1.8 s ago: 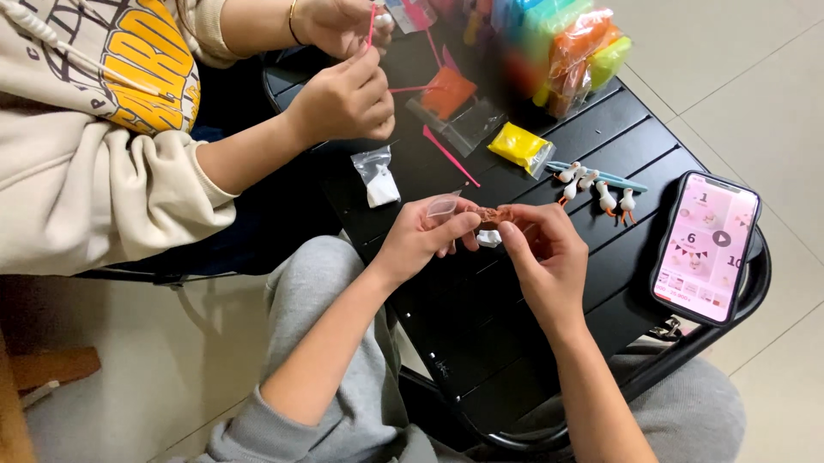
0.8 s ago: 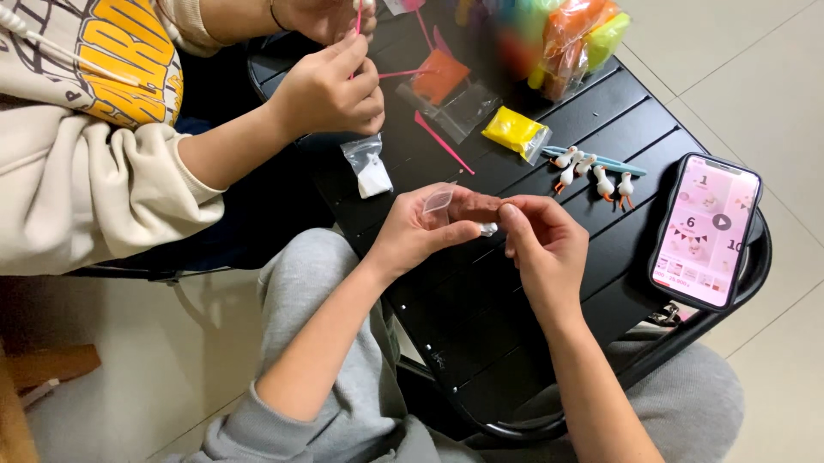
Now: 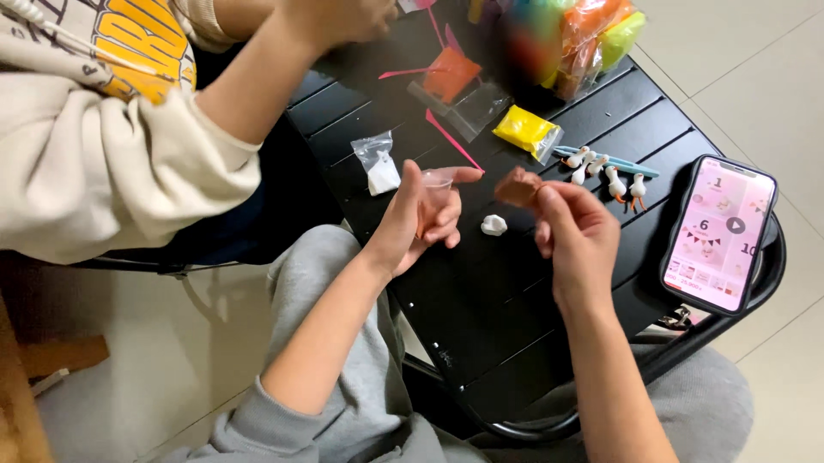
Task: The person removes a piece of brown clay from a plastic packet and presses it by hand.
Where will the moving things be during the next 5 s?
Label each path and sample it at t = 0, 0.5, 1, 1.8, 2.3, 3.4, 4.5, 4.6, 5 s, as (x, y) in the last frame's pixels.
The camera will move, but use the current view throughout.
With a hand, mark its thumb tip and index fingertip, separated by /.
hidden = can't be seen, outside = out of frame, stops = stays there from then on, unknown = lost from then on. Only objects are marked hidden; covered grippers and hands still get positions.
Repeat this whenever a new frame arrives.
piece of brown clay: (518, 189) (482, 157) (483, 155) (483, 155) (483, 155) (483, 155) (520, 144) (534, 147) (553, 160)
clear packet of brown clay: (436, 193) (453, 204) (487, 234) (487, 203) (489, 217) (493, 194) (469, 171) (484, 167) (499, 173)
left hand: (408, 156)/(480, 173) (452, 202)/(478, 176) (485, 253)/(514, 204) (487, 215)/(481, 150) (485, 236)/(489, 183) (495, 225)/(476, 179) (502, 196)/(485, 160) (518, 189)/(503, 155) (523, 190)/(519, 161)
right hand: (550, 194)/(541, 186) (512, 159)/(514, 130) (513, 246)/(495, 235) (510, 223)/(501, 206) (502, 236)/(500, 224) (528, 204)/(547, 181) (530, 144)/(542, 143) (549, 154)/(557, 150) (571, 171)/(564, 143)

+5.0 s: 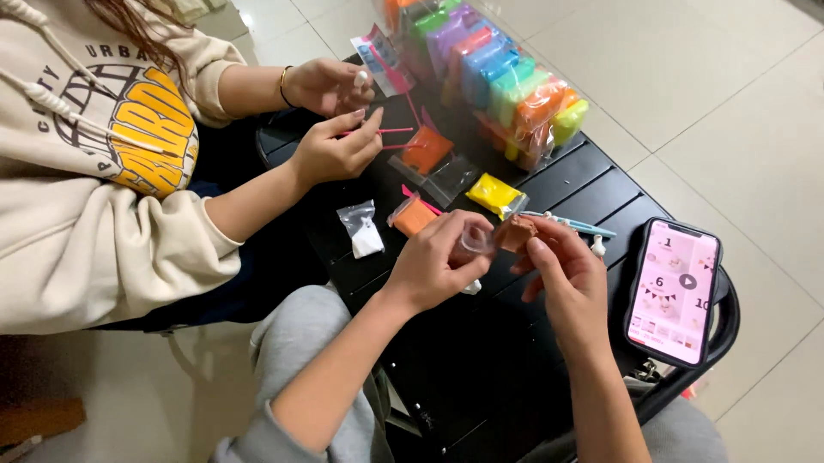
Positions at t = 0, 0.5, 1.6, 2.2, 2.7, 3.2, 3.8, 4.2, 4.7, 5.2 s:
piece of brown clay: (516, 233) (503, 253) (524, 241) (507, 246) (510, 242) (499, 242) (509, 241) (499, 240) (499, 241) (496, 234)
clear packet of brown clay: (472, 242) (477, 249) (470, 247) (451, 244) (452, 246) (445, 242) (451, 256) (447, 245) stops
left hand: (494, 257)/(490, 230) (492, 256)/(492, 234) (496, 266)/(486, 234) (491, 239)/(489, 231) (494, 246)/(492, 238) (484, 241)/(486, 239) (461, 227)/(489, 227) (478, 239)/(483, 238) (482, 243)/(484, 240) (476, 234)/(475, 237)
right hand: (535, 241)/(527, 215) (509, 259)/(512, 247) (515, 249)/(517, 236) (482, 258)/(496, 232) (497, 250)/(496, 257) (503, 253)/(496, 259) (513, 250)/(504, 258) (510, 252)/(501, 263) (508, 252)/(506, 260) (519, 241)/(505, 268)

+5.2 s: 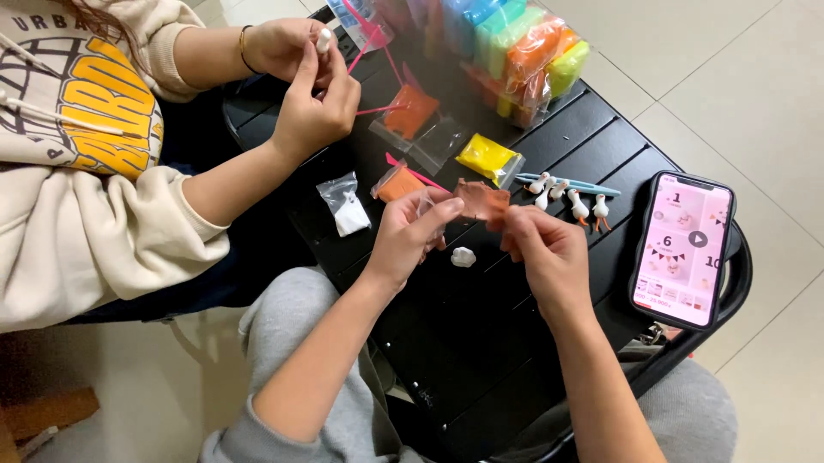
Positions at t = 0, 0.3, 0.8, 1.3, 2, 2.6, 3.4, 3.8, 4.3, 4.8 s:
piece of brown clay: (482, 202) (481, 194) (478, 197) (474, 196) (524, 205) (515, 211) (574, 125) (569, 130) stops
clear packet of brown clay: (429, 216) (430, 221) (431, 220) (432, 219) (451, 222) (457, 204) (450, 199) (481, 209) (487, 227) (501, 236)
left hand: (461, 202)/(462, 205) (457, 199)/(460, 202) (465, 207)/(464, 208) (470, 211)/(466, 210) (440, 202)/(473, 186) (462, 205)/(453, 161) (462, 204)/(447, 165) (492, 239)/(473, 192) (481, 222)/(479, 213) (478, 242)/(495, 220)
right hand: (508, 208)/(495, 237) (498, 216)/(513, 191) (496, 216)/(506, 197) (483, 228)/(496, 193) (526, 216)/(515, 210) (527, 215)/(511, 204) (584, 111)/(613, 100) (498, 217)/(503, 209) (501, 219)/(501, 214) (518, 228)/(511, 215)

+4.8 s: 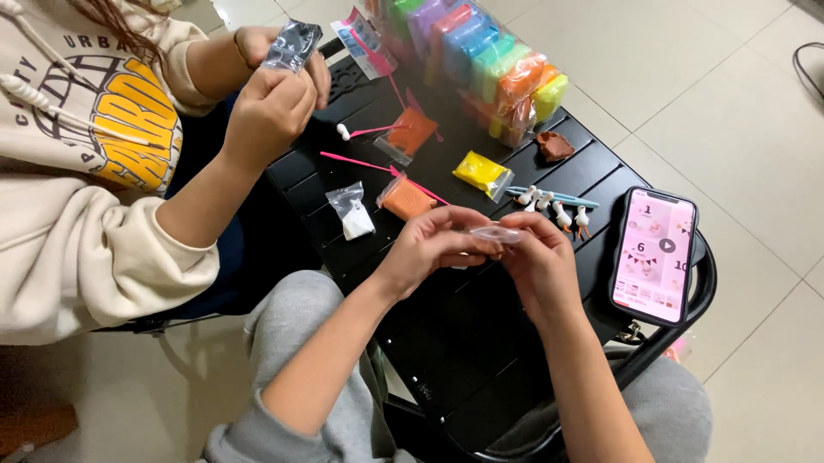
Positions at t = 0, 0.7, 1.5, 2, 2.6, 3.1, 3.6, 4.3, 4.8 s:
clear packet of brown clay: (494, 238) (483, 227) (482, 237) (579, 156) (559, 181) stops
packet of light orange clay: (406, 198) (406, 198) (406, 198) (406, 198) (413, 197) (436, 203) (447, 213) (449, 222) (465, 228)
left hand: (474, 242)/(488, 223) (485, 228)/(480, 223) (477, 222)/(481, 224) (427, 207)/(425, 182) (419, 204)/(417, 186) (410, 183)/(430, 187) (456, 217)/(442, 198) (437, 198)/(447, 201) (484, 266)/(456, 249)
right hand: (509, 232)/(502, 220) (488, 231)/(487, 222) (500, 226)/(493, 224) (606, 155)/(610, 146) (571, 169)/(571, 170) (459, 228)/(454, 226) (472, 225)/(471, 235) (474, 232)/(469, 246) (469, 236)/(477, 248)

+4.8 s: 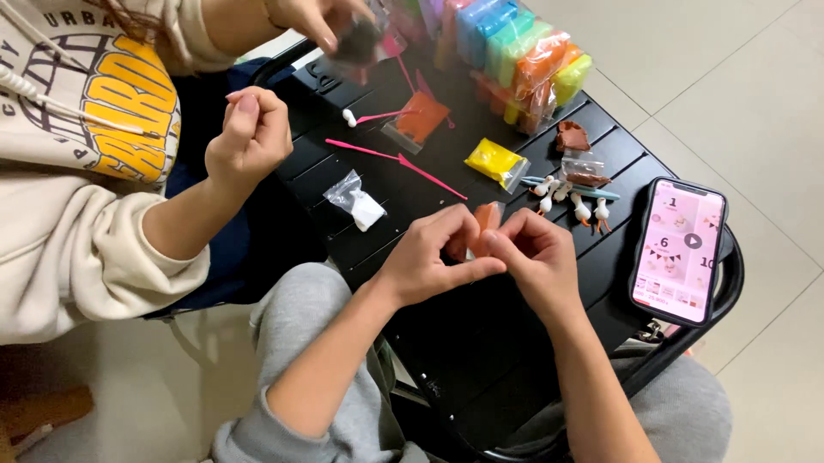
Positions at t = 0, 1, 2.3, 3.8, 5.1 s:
packet of light orange clay: (483, 226) (486, 220) (475, 252) (458, 231) (442, 236)
left hand: (502, 266)/(471, 247) (467, 248)/(464, 255) (511, 289)/(505, 217) (486, 249)/(469, 202) (489, 257)/(441, 216)
right hand: (485, 232)/(493, 244) (478, 235)/(488, 246) (493, 247)/(496, 267) (480, 260)/(472, 239) (496, 250)/(489, 246)

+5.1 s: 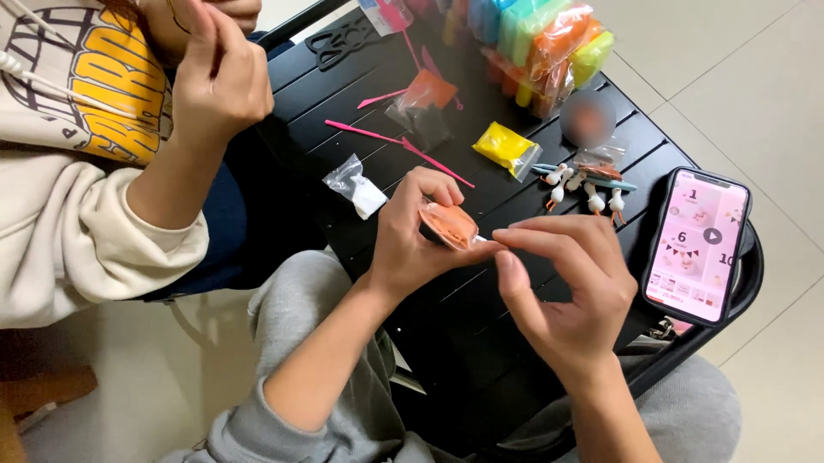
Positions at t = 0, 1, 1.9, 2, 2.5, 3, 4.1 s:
packet of light orange clay: (449, 226) (494, 215) (477, 246) (477, 246) (479, 229) (475, 229) (469, 224)
left hand: (498, 248)/(449, 204) (493, 240)/(486, 195) (492, 290)/(502, 226) (497, 292)/(502, 225) (500, 255)/(491, 203) (489, 243)/(492, 202) (490, 238)/(484, 197)
right hand: (508, 243)/(500, 238) (518, 221)/(538, 178) (542, 257)/(523, 250) (549, 249)/(528, 250) (502, 236)/(509, 215) (493, 222)/(499, 213) (489, 226)/(490, 214)

